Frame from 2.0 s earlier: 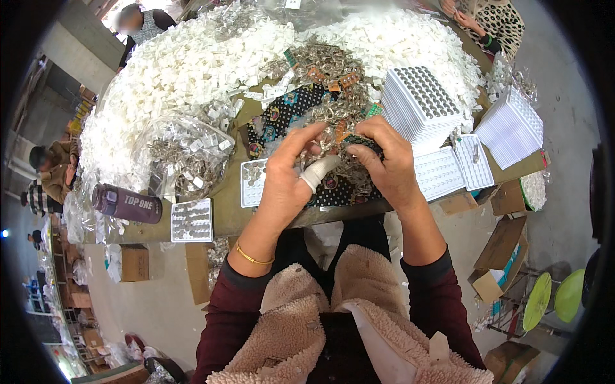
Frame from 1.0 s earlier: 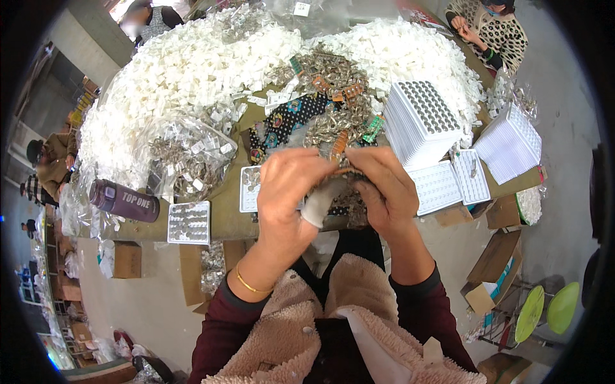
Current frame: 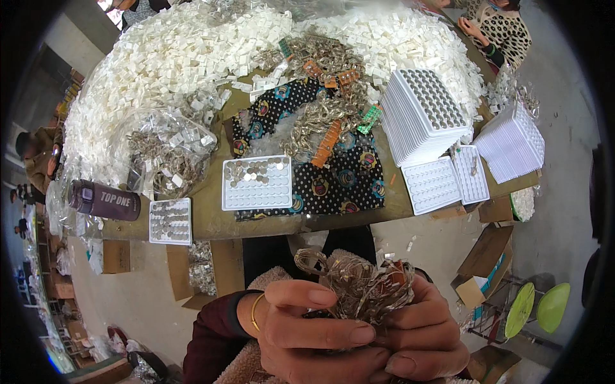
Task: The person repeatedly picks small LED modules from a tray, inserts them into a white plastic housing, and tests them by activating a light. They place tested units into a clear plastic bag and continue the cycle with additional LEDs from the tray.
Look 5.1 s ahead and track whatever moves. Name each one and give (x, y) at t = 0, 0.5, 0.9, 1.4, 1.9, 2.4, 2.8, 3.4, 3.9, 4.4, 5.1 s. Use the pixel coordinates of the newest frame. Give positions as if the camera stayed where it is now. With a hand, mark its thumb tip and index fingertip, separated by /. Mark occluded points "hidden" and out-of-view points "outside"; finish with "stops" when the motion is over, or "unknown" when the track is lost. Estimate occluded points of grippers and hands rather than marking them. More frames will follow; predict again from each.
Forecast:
bundle of LED wires on green circuit strip: (363, 290) (377, 262) (355, 182) (349, 162) (346, 167) (335, 171) (332, 188) (330, 194) (322, 200) (317, 214) (359, 162)
white plastic housing: hidden hidden hidden hidden hidden (300, 126) (317, 152) (318, 145) (315, 149) (302, 164) (259, 143)
left hand: (375, 358)/(376, 362) (369, 298)/(378, 306) (336, 182)/(342, 173) (237, 97)/(246, 92) (248, 98)/(250, 94) (281, 130)/(287, 129) (305, 168)/(310, 146) (311, 169)/(315, 159) (310, 168)/(311, 169) (301, 184)/(300, 185) (268, 156)/(277, 157)
right hand: outside/(402, 379) (398, 324)/(395, 297) (355, 147)/(348, 125) (353, 136)/(346, 121) (337, 148)/(339, 130) (336, 152)/(332, 133) (329, 163)/(323, 149) (339, 171)/(331, 159) (330, 172)/(325, 161) (313, 190)/(310, 179) (353, 153)/(352, 138)

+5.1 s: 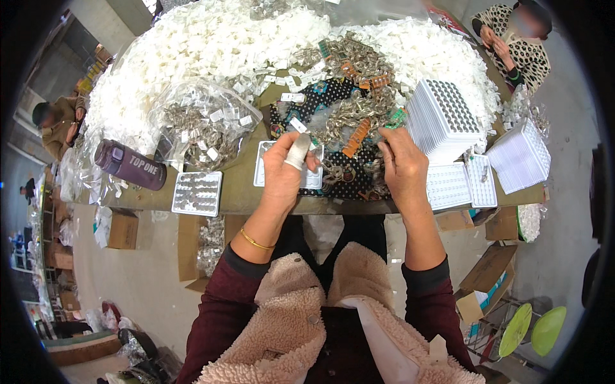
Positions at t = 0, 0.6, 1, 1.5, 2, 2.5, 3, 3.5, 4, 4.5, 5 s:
white plastic housing: (299, 127) (326, 160) (322, 176) (278, 154) (285, 161) (299, 170) (305, 175) (300, 186) (310, 173) (311, 172) (299, 176)
coiled LED wire module: hidden hidden hidden (364, 177) (339, 189) (324, 187) (331, 187) (328, 189) (331, 191) (319, 199) (295, 201)
left hand: (306, 139)/(313, 142) (332, 171)/(334, 155) (320, 183)/(324, 167) (281, 161)/(292, 153) (289, 171)/(300, 155) (305, 183)/(313, 163) (312, 184)/(318, 165) (310, 189)/(314, 169) (310, 184)/(324, 170) (309, 193)/(318, 166) (302, 201)/(305, 178)
right hand: (380, 147)/(381, 133) (346, 174)/(347, 165) (336, 189)/(339, 183) (381, 155)/(378, 144) (352, 162)/(347, 154) (323, 189)/(328, 188) (333, 186)/(338, 184) (329, 185)/(329, 187) (334, 185)/(336, 172) (328, 196)/(327, 181) (310, 202)/(305, 188)

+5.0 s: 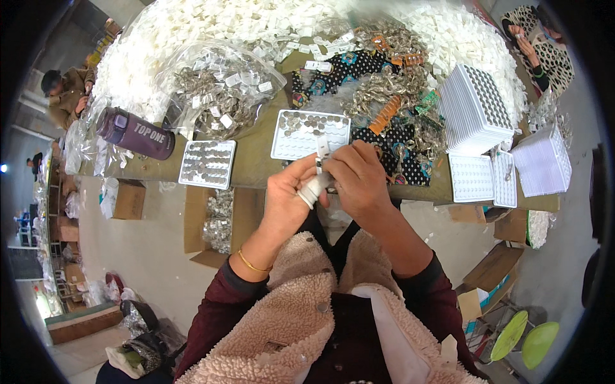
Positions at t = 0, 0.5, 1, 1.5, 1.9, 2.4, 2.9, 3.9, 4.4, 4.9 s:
white plastic housing: (322, 151) (290, 129) (296, 126) (302, 128) (309, 138) (309, 141) (303, 136) (310, 138) (310, 141) (332, 158)
coiled LED wire module: (317, 178) (294, 179) hidden hidden hidden hidden hidden hidden hidden (307, 198)
left hand: (323, 178)/(329, 153) (290, 150)/(296, 143) (295, 142)/(304, 141) (298, 147)/(309, 143) (309, 154)/(315, 146) (310, 157)/(313, 146) (302, 147)/(308, 147) (312, 158)/(319, 144) (316, 158)/(317, 147) (320, 171)/(332, 170)
right hand: (332, 180)/(329, 165) (325, 135)/(331, 133) (323, 134)/(323, 134) (323, 136)/(326, 133) (317, 146)/(320, 137) (319, 147)/(321, 141) (344, 125)/(340, 125) (318, 144)/(322, 140) (322, 155)/(321, 148) (335, 148)/(330, 144)

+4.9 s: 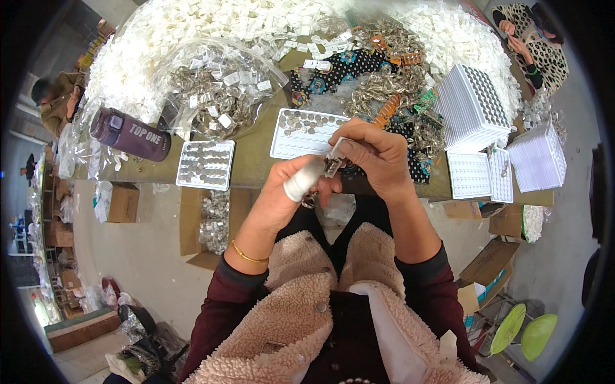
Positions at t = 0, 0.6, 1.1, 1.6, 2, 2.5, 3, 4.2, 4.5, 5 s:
white plastic housing: (334, 157) (327, 160) (321, 163) (310, 153) (318, 153) (322, 160) (330, 164) (348, 187) (343, 189) (336, 182)
coiled LED wire module: (310, 198) (323, 184) (316, 199) (303, 187) (309, 187) (311, 196) (320, 198) (328, 216) stops
left hand: (323, 170)/(334, 169) (310, 163)/(328, 156) (307, 158)/(324, 152) (293, 154)/(307, 154) (308, 156)/(319, 153) (310, 165)/(320, 161) (317, 167)/(326, 165) (336, 185)/(346, 187) (334, 186)/(343, 187) (340, 178)/(346, 180)
right hand: (338, 147)/(333, 143) (330, 164)/(329, 152) (322, 168)/(328, 148) (364, 147)/(364, 138) (372, 136)/(376, 138) (368, 191)/(369, 177) (358, 205)/(356, 190) (359, 186)/(361, 181) (355, 188)/(357, 183) (355, 177)/(362, 170)

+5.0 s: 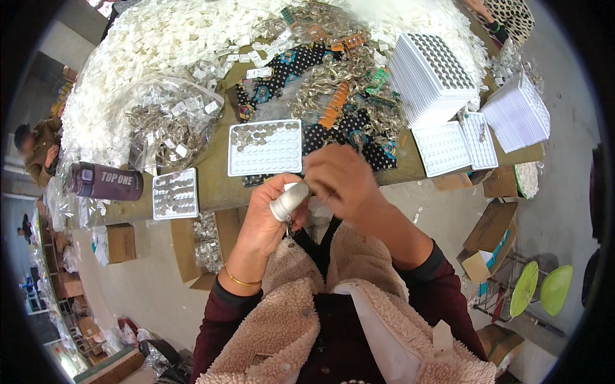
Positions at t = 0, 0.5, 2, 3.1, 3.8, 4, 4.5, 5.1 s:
white plastic housing: (294, 188) (290, 164) hidden hidden hidden hidden hidden hidden
coiled LED wire module: (290, 225) (283, 211) hidden hidden hidden hidden hidden hidden
white plastic housing: hidden hidden hidden (253, 55) (302, 162) (296, 156) (295, 155) (280, 156)
coiled LED wire module: hidden (327, 155) (320, 175) (318, 162) (328, 167) (325, 167) (318, 168) (308, 167)
left hand: (296, 184)/(306, 184) (285, 166)/(293, 148) (314, 185)/(310, 177) (257, 79)/(262, 68) (302, 176)/(305, 154) (303, 175)/(306, 153) (302, 172)/(298, 162) (292, 169)/(295, 148)
right hand: (313, 179)/(316, 171) (316, 164)/(316, 144) (319, 177)/(313, 166) (322, 154)/(317, 151) (315, 158)/(317, 151) (316, 156)/(317, 150) (315, 169)/(307, 161) (308, 169)/(313, 162)

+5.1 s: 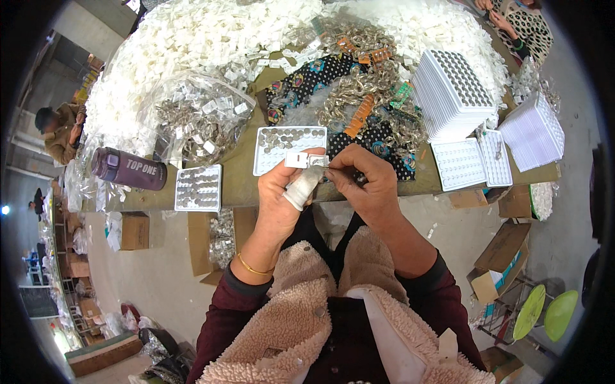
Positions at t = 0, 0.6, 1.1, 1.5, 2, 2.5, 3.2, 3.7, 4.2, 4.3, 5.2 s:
white plastic housing: (306, 160) (311, 165) (317, 164) (304, 174) (279, 150) (289, 141) (296, 142) (296, 154) (285, 147) (285, 146) (292, 161)
coiled LED wire module: (332, 173) (337, 175) (327, 192) (313, 191) (299, 183) (302, 182) (307, 182) (312, 180) (300, 184) (300, 184) (307, 184)
left hand: (316, 173)/(320, 153) (321, 178)/(321, 155) (311, 180)/(322, 161) (305, 196)/(312, 176) (285, 167)/(296, 157) (295, 158)/(306, 154) (300, 163)/(307, 156) (301, 167)/(306, 158) (290, 161)/(299, 159) (290, 161)/(298, 158) (302, 171)/(306, 164)
right hand: (330, 174)/(336, 169) (338, 173)/(343, 171) (326, 182)/(334, 170) (318, 196)/(312, 184) (323, 142)/(319, 137) (326, 135)/(330, 131) (312, 152)/(313, 145) (306, 157)/(305, 153) (319, 132)/(314, 129) (319, 133)/(316, 131) (304, 161)/(301, 160)

